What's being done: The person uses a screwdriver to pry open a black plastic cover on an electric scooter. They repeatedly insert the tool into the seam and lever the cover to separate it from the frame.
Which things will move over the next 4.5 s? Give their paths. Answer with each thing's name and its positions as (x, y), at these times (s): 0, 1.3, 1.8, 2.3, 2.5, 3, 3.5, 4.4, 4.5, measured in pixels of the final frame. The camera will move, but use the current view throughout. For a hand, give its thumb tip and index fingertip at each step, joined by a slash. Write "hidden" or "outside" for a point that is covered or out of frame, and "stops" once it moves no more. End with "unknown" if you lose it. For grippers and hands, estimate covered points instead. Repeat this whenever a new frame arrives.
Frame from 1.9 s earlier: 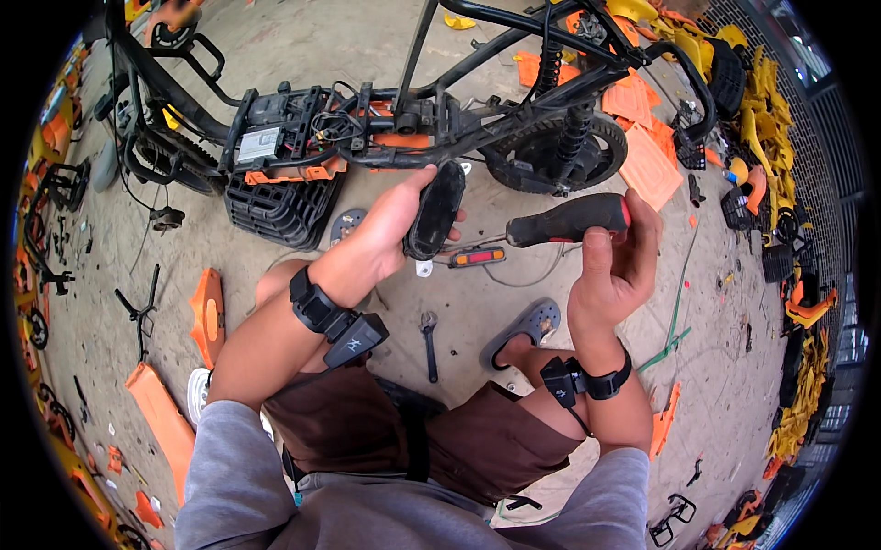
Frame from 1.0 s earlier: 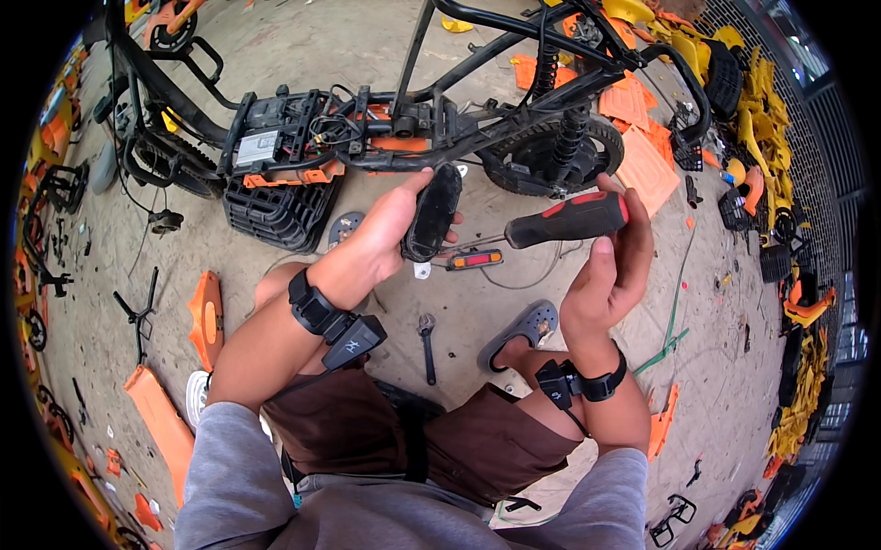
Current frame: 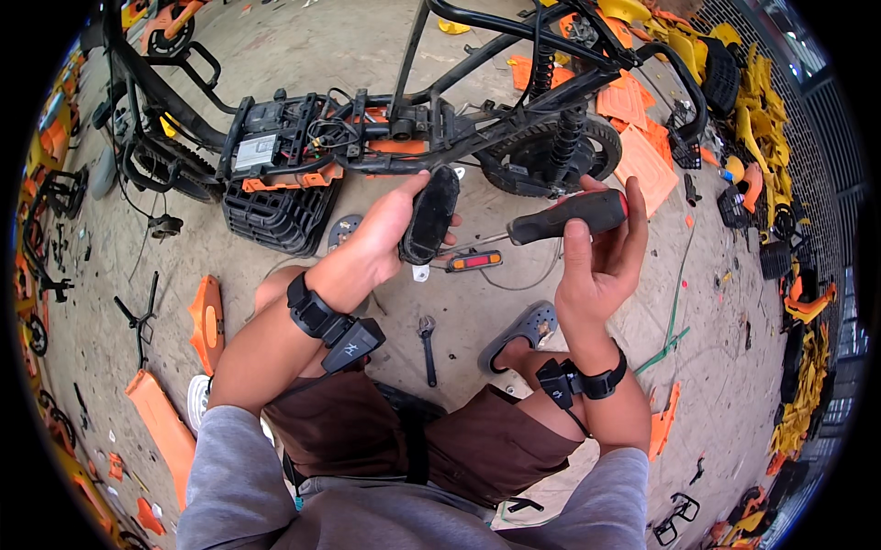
black and red screwdriver: (549, 223) (480, 263) (477, 262) (487, 263) (501, 257) (467, 307) (460, 324) (583, 232) (577, 234)
right hand: (573, 225)/(626, 179) (454, 265)/(463, 249) (454, 263)/(462, 251) (462, 263)/(468, 250) (473, 256)/(476, 253) (456, 308)/(464, 307) (447, 320)/(457, 323) (656, 218)/(620, 216) (655, 225)/(618, 217)

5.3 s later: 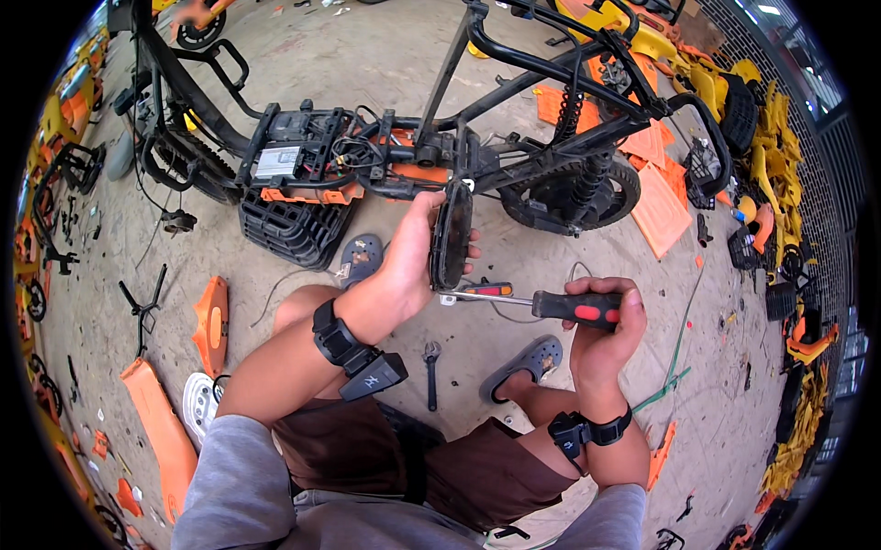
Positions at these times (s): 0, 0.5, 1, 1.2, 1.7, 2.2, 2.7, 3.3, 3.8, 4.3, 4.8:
black and red screwdriver: (555, 305) (553, 302) (556, 303) (554, 304) (547, 296) (543, 306) (545, 305) (546, 290) (546, 296) stops
black oval plastic cover with metal tabs: (452, 235) (449, 232) (445, 232) (443, 231) (438, 230) (435, 223) (444, 236) stops
left hand: (438, 192)/(469, 216) (435, 190)/(466, 215) (432, 190)/(459, 215) (432, 190)/(457, 216) (426, 189)/(459, 209) (420, 182)/(452, 202) (436, 194)/(463, 215) stops
right hand: (636, 290)/(595, 283) (630, 288)/(595, 281) (609, 295)/(602, 281) (601, 300)/(602, 280) (613, 283)/(595, 270) (596, 305)/(616, 268) (589, 321)/(618, 269) (603, 296)/(607, 257) (611, 297)/(630, 252) (616, 309)/(628, 261) (618, 317)/(640, 249)

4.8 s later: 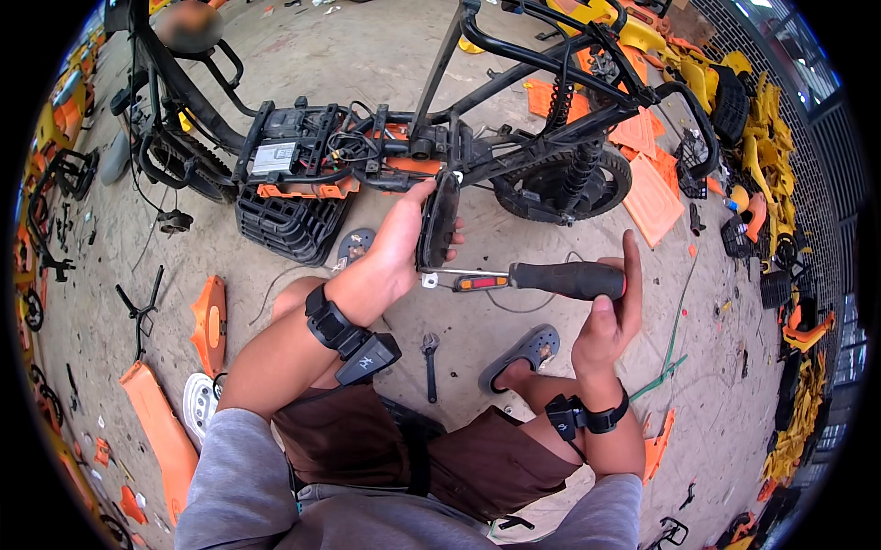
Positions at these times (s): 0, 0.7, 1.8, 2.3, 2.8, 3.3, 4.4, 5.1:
black and red screwdriver: (545, 278) (544, 278) (545, 279) (547, 281) (548, 276) (561, 286) (481, 301) (477, 301)
black oval plastic cover with metal tabs: (439, 220) (439, 220) (439, 221) (442, 224) (442, 224) (443, 223) (464, 236) (465, 235)
left hand: (431, 180)/(455, 203) (431, 180)/(456, 203) (430, 181)/(454, 203) (433, 181)/(458, 203) (431, 181)/(458, 208) (432, 181)/(459, 207) (454, 197)/(478, 220) (457, 197)/(479, 220)
right hand: (614, 294)/(632, 230) (601, 287)/(627, 228) (585, 291)/(615, 236) (589, 289)/(616, 239) (595, 274)/(628, 227) (606, 297)/(657, 246) (458, 298)/(459, 285) (457, 294)/(458, 287)

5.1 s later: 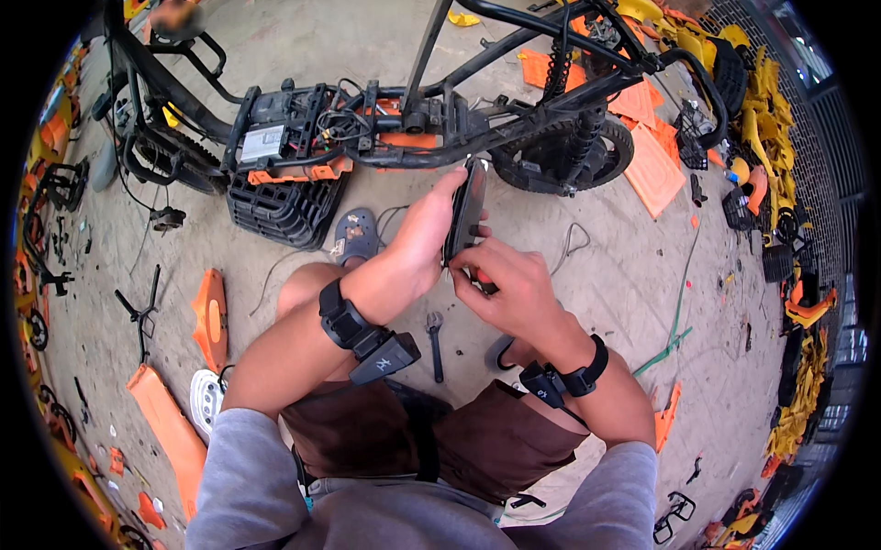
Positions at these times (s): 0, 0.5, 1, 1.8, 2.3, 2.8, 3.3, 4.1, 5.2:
black and red screwdriver: (483, 279) (484, 277) (484, 277) (485, 277) (490, 280) (503, 268) (464, 349) (455, 307) (576, 216)
black oval plastic cover with metal tabs: (467, 210) (464, 211) (465, 211) (467, 216) (466, 224) (452, 206) (453, 210) (443, 200) (450, 195)
left hand: (457, 170)/(481, 194) (458, 168)/(477, 198) (460, 168)/(477, 201) (473, 176)/(481, 205) (483, 177)/(480, 207) (451, 159)/(471, 182) (453, 161)/(475, 187) (430, 154)/(463, 180) (432, 146)/(467, 172)
right hand: (462, 273)/(462, 265) (459, 273)/(464, 265) (458, 275)/(463, 265) (460, 275)/(469, 267) (465, 277)/(472, 269) (481, 272)/(487, 271) (458, 322)/(461, 328) (461, 282)/(467, 275) (653, 218)/(630, 215)

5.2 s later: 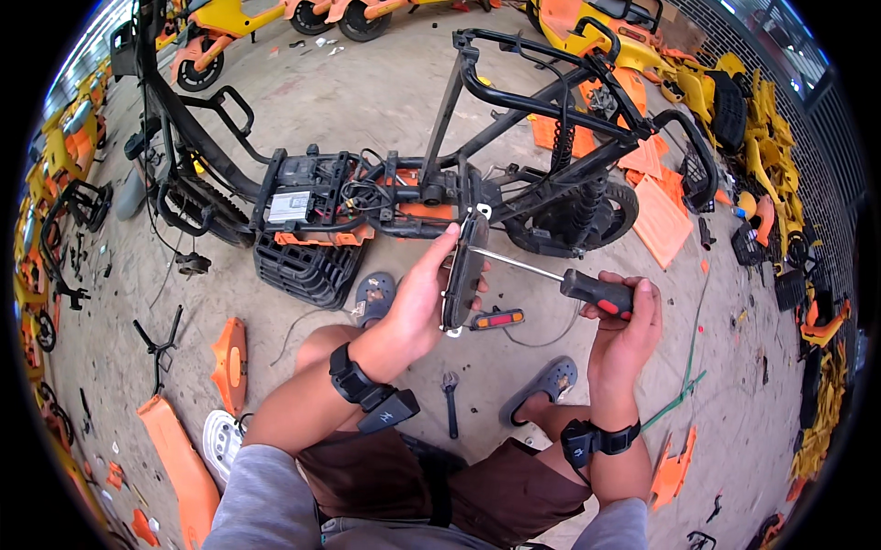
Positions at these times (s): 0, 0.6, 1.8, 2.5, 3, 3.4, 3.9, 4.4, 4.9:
right hand: (648, 282)/(628, 280) (643, 280)/(629, 274) (624, 279)/(622, 265) (629, 280)/(630, 259) (627, 279)/(633, 257) (628, 283)/(631, 255) (624, 284)/(625, 259) (641, 283)/(642, 257) (623, 291)/(630, 256)

